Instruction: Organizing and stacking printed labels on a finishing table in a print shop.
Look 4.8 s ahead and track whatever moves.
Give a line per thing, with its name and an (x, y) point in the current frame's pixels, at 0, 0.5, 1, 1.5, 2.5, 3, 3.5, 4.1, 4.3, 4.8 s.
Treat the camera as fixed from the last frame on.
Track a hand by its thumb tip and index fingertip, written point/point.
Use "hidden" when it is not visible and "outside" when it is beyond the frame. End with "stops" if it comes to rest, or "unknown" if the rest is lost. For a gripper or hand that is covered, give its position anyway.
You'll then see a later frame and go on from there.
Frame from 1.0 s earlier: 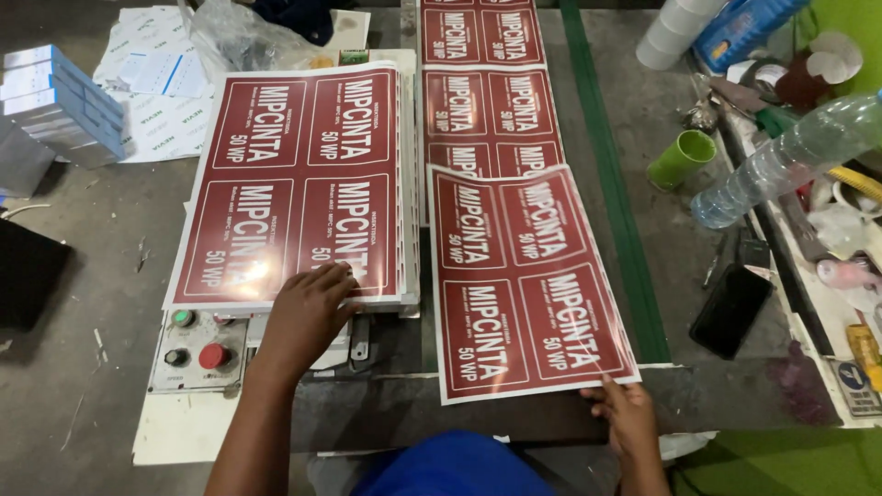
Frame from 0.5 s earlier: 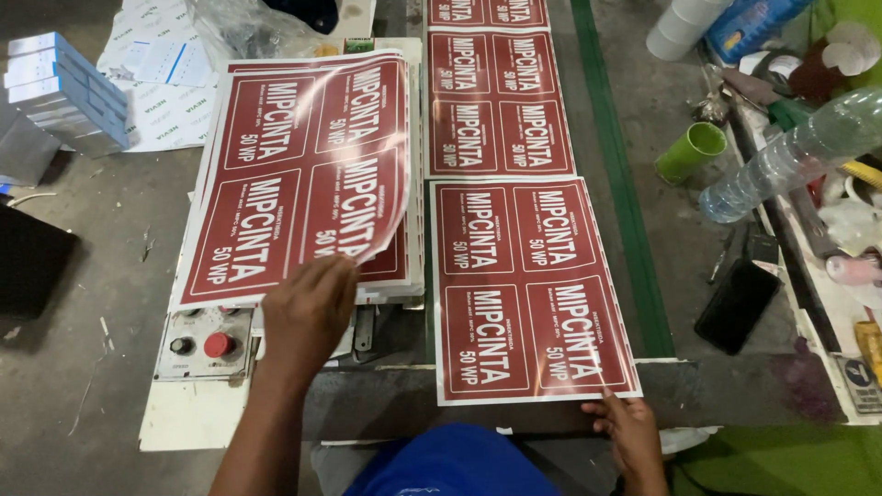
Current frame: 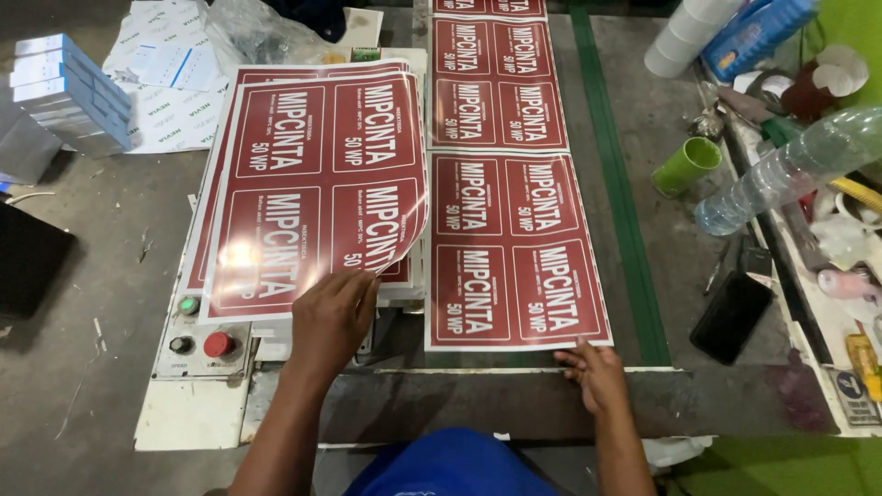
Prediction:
red MIPCINTA label sheet: (513, 251) (509, 33) (509, 33) (509, 33) (509, 33) (509, 33) (509, 33) (509, 33) (509, 33) hidden
red MIPCINTA label sheet: (320, 193) (365, 229) (447, 255) (535, 288) (512, 39) stops
red MIPCINTA label sheet: hidden (239, 178) (239, 178) (239, 178) (337, 212) (397, 256) (512, 276) (537, 288) (534, 272) (518, 104)
red MIPCINTA label sheet: hidden hidden hidden hidden (228, 184) (228, 184) (228, 184) (325, 162) (328, 166) (303, 167)
left hand: (376, 284)/(370, 279) (465, 320)/(461, 309) (425, 311)/(418, 292) (373, 286)/(369, 270) (406, 301)/(405, 295) (488, 354)/(489, 321) (373, 300)/(367, 263) (344, 254)/(337, 249) (336, 244)/(326, 244) (348, 259)/(349, 263)
right hand: (581, 339)/(575, 338) (517, 339)/(509, 323) (555, 343)/(549, 338) (616, 386)/(610, 380) (576, 349)/(570, 339) (512, 337)/(501, 323) (604, 373)/(597, 361) (613, 394)/(609, 388) (596, 378)/(589, 371) (579, 355)/(574, 344)

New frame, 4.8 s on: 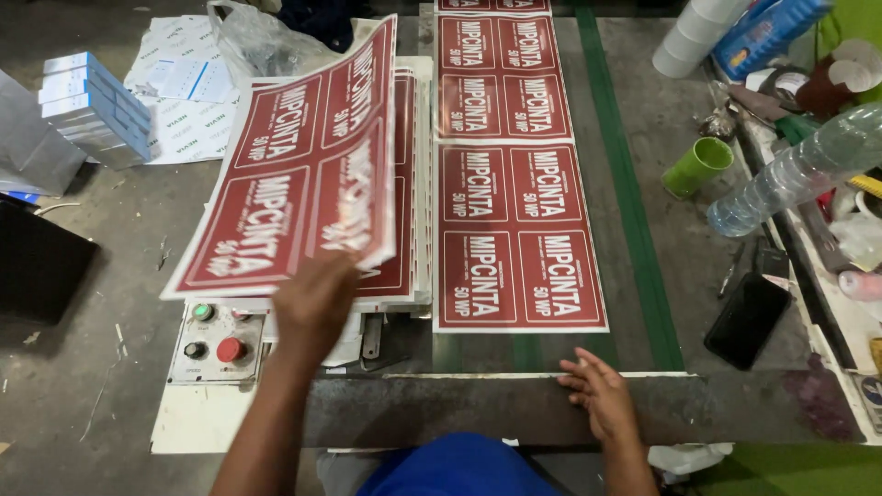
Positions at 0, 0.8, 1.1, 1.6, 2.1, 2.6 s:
red MIPCINTA label sheet: (303, 172) (432, 260) (496, 280) (535, 300) (513, 251) (534, 209)
red MIPCINTA label sheet: (397, 227) (397, 227) (397, 227) (314, 175) (320, 188) (389, 237)
left hand: (354, 264)/(354, 268) (430, 321)/(430, 302) (382, 309)/(373, 270) (356, 264)/(351, 259) (370, 278)/(365, 274) (484, 348)/(479, 335)
right hand: (586, 362)/(581, 351) (557, 350)/(551, 337) (613, 379)/(606, 365) (627, 406)/(622, 400) (592, 344)/(586, 339) (518, 357)/(507, 341)

